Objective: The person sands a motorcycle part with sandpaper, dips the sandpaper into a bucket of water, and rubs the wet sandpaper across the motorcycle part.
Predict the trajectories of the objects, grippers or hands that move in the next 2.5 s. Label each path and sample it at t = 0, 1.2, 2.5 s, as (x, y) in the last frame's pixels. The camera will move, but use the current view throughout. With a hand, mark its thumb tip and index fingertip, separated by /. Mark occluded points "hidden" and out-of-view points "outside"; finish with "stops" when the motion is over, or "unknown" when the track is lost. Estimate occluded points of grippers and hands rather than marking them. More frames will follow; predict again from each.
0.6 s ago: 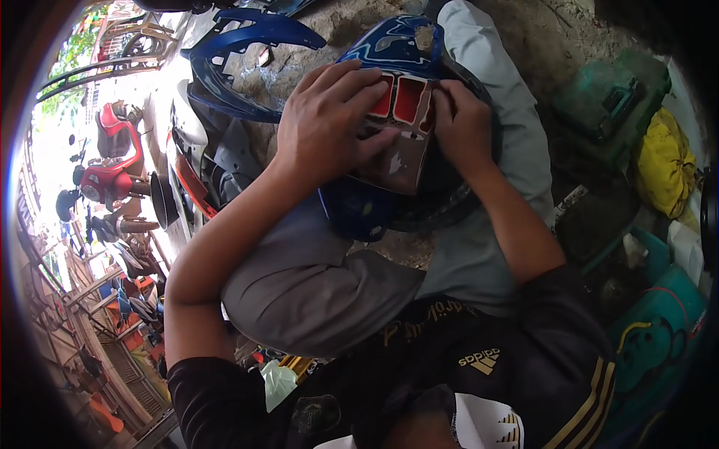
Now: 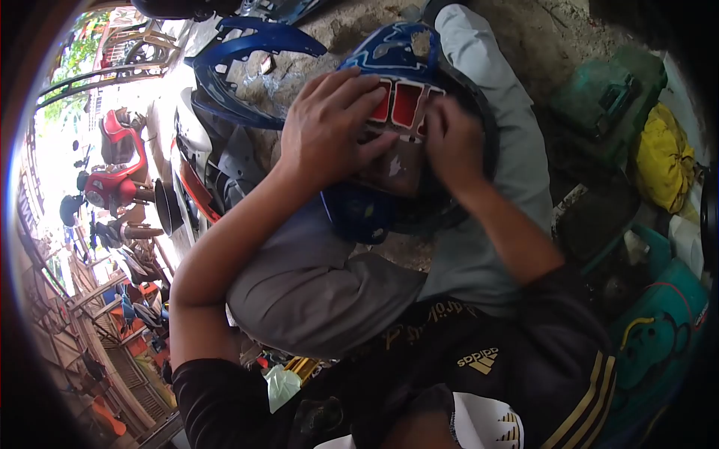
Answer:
small piece of sandpaper: (430, 103) (425, 129) (433, 98)
right hand: (432, 102)/(430, 100) (430, 119)/(427, 123) (437, 104)/(430, 94)

